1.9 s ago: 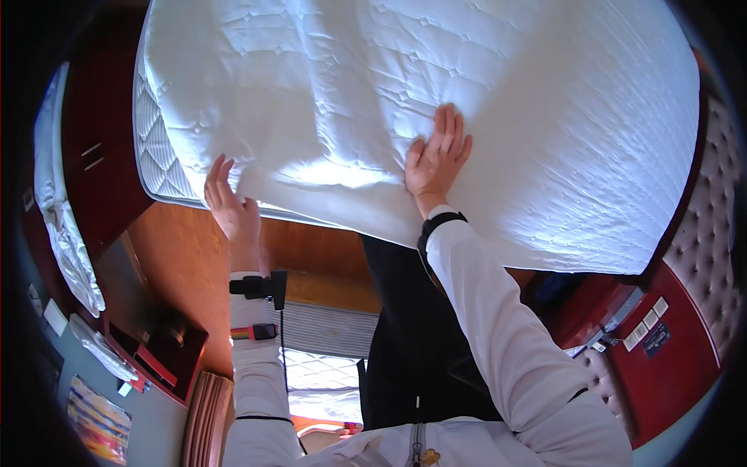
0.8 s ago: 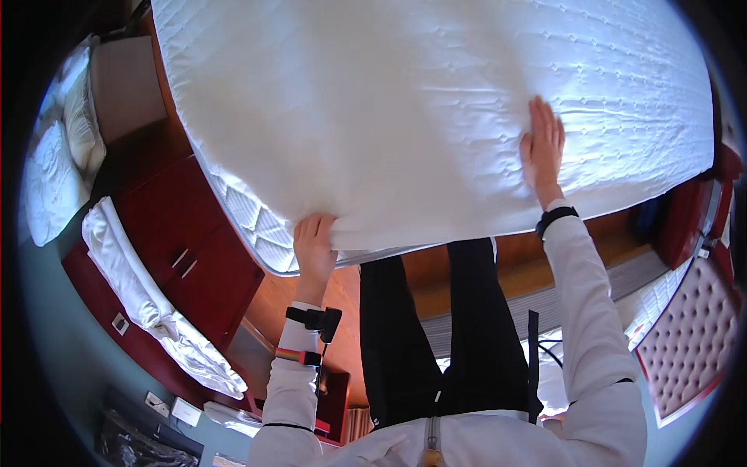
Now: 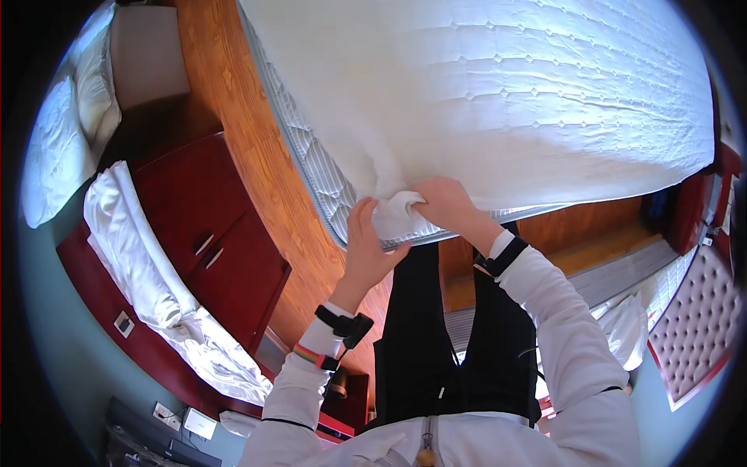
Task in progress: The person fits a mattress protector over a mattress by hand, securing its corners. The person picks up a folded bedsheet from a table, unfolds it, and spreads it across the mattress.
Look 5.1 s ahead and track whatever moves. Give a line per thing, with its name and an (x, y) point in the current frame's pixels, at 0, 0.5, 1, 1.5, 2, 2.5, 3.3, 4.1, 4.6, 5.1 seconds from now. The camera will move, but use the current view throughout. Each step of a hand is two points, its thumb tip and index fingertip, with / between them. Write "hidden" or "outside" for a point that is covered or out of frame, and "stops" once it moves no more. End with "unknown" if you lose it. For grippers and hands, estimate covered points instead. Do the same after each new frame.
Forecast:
white quilted mattress protector: (479, 70) (450, 74) (466, 119) (433, 140) (367, 191) (365, 181) (367, 147) (370, 143) (367, 167) (374, 151)
left hand: (401, 237)/(377, 204) (364, 239)/(365, 219) (356, 270)/(363, 262) (305, 218)/(301, 203) (286, 206)/(298, 187) (302, 192)/(315, 182) (317, 206)/(318, 200) (310, 193)/(312, 186) (301, 216)/(317, 207) (326, 233)/(333, 229)
right hand: (416, 207)/(413, 199) (413, 235)/(402, 224) (400, 248)/(396, 238) (416, 248)/(408, 247) (400, 267)/(384, 263) (408, 256)/(409, 251) (382, 230)/(378, 228) (407, 196)/(411, 193) (406, 253)/(393, 251) (385, 247)/(379, 254)

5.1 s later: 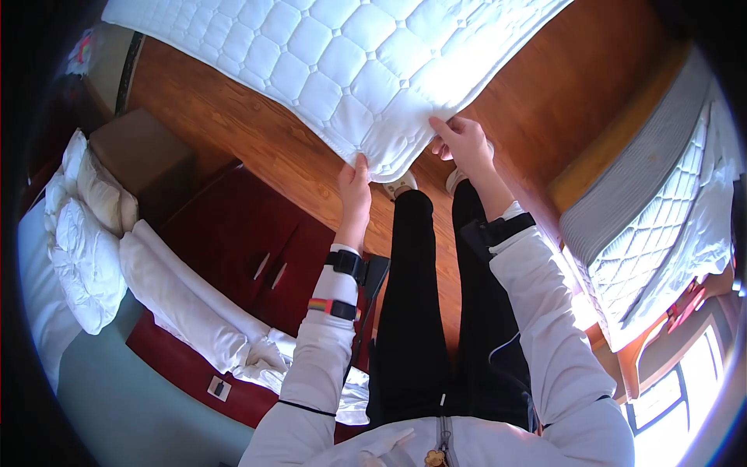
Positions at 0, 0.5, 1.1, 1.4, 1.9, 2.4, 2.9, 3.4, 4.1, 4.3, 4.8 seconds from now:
white quilted mattress protector: (350, 35) outside stops
white bedsheet: (280, 364) (280, 364) (280, 364) (280, 364) (280, 364) (280, 364) (280, 364) (325, 383) (318, 404) (323, 405) (322, 392)
left hand: (361, 155)/(370, 152) (352, 302)/(361, 299) (390, 427)/(394, 417) (472, 418)/(477, 406) (501, 415)/(501, 409) (463, 424)/(464, 419) (410, 425)/(410, 419) (376, 434)/(377, 429) (286, 432)/(292, 426) (292, 430)/(297, 424) (300, 425)/(306, 417)
right hand: (434, 121)/(436, 140) (524, 232)/(523, 246) (231, 263)/(238, 250) (398, 366)/(401, 351) (415, 370)/(419, 361) (406, 408)/(410, 399) (296, 385)/(299, 377) (260, 386)/(243, 375) (298, 438)/(289, 436) (279, 433)/(272, 428) (257, 409)/(265, 401)

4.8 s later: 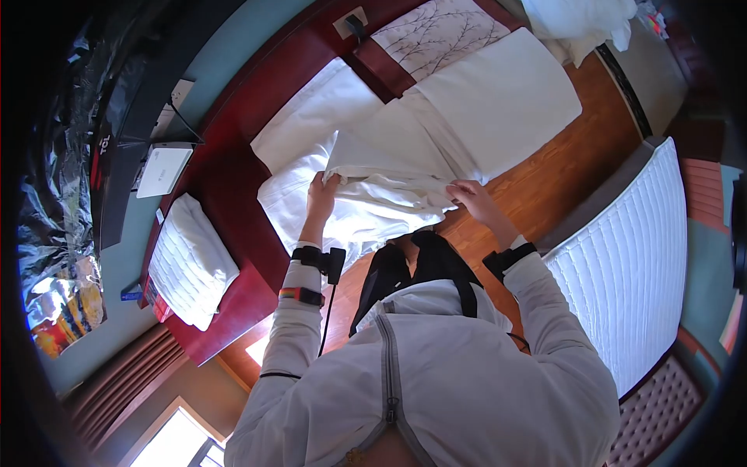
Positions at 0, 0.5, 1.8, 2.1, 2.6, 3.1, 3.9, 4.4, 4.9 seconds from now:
white bedsheet: (362, 198) (355, 197) (335, 202) (339, 188) (328, 201) (330, 202) (362, 188) (359, 192) (362, 195)
left hand: (336, 175)/(332, 175) (353, 194)/(345, 186) (262, 204)/(265, 187) (265, 165)/(269, 146) (235, 186)/(236, 166) (241, 193)/(238, 175) (326, 264)/(307, 260) (324, 268)/(317, 252) (299, 288)/(291, 277)
right hand: (449, 189)/(446, 195) (420, 220)/(418, 216) (415, 212)/(418, 215) (418, 216)/(432, 210) (375, 166)/(378, 169) (361, 229)/(362, 215) (425, 189)/(420, 184) (416, 211)/(409, 197) (453, 212)/(456, 192)

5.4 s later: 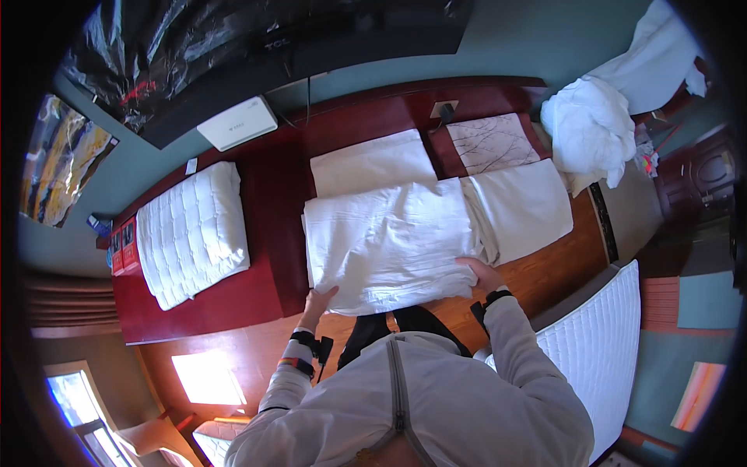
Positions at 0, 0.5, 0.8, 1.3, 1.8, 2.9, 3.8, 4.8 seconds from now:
white bedsheet: (391, 248) (388, 222) (518, 231) (645, 396) (604, 441) (549, 405) (552, 423) (550, 423)
left hand: (337, 288)/(321, 292) (257, 175)/(263, 157) (253, 61)/(300, 35) (680, 219)/(684, 218) (662, 359)/(658, 364) (578, 349)/(574, 346) (539, 409)/(538, 406) (535, 412)/(539, 408)
right hand: (463, 265)/(455, 258) (535, 206)/(531, 188) (679, 303)/(682, 272) (639, 458)/(649, 442) outside (512, 399)/(511, 394) (544, 408)/(537, 404) (535, 420)/(533, 417)

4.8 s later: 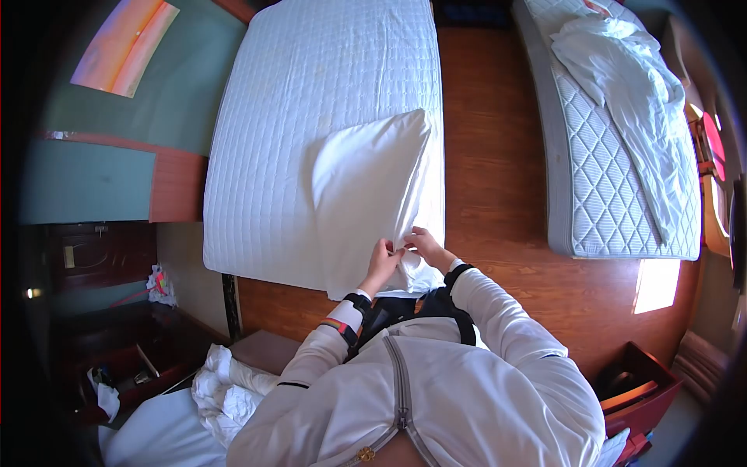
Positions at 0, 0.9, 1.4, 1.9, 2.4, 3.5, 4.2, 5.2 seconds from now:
white bedsheet: (376, 198) (349, 206) (347, 209) (366, 215) (351, 219) (280, 263) (246, 272) (243, 235)
left hand: (402, 250)/(392, 245) (351, 242)/(351, 242) (348, 245)/(349, 246) (294, 242)/(297, 242) (313, 238)/(316, 238) (236, 212)/(239, 199) (200, 231)/(199, 219) (213, 220)/(217, 215)
right hand: (406, 238)/(405, 232) (364, 250)/(375, 246) (351, 254)/(363, 253) (450, 272)/(451, 274) (307, 274)/(328, 239) (224, 315)/(227, 309) (226, 309)/(231, 303) (253, 295)/(255, 289)

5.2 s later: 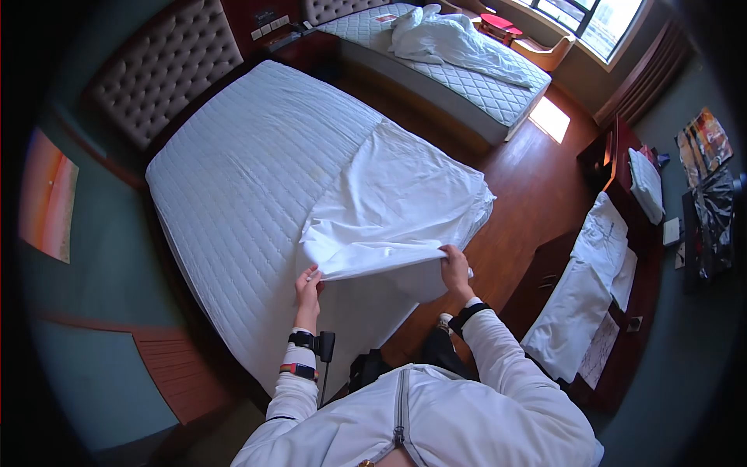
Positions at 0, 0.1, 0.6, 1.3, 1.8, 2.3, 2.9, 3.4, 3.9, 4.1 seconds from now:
white bedsheet: (391, 210) (401, 210) (651, 187) (511, 146) (462, 157) (461, 161) (423, 118) (344, 69) (340, 121) (339, 112)
left hand: (317, 269)/(315, 263) (319, 260)/(315, 253) (644, 257)/(726, 246) (411, 111)/(396, 98) (411, 148)/(403, 146) (450, 158)/(445, 159) (388, 96)/(383, 101) (286, 52)/(282, 53) (347, 79)/(347, 84) (385, 86)/(387, 88)
right hand: (445, 257)/(442, 250) (461, 233)/(456, 225) (705, 143)/(709, 135) (529, 101)/(528, 101) (489, 116)/(488, 117) (483, 102)/(480, 104) (430, 63)/(428, 68) (347, 33)/(346, 36) (313, 83)/(313, 86) (328, 74)/(329, 77)

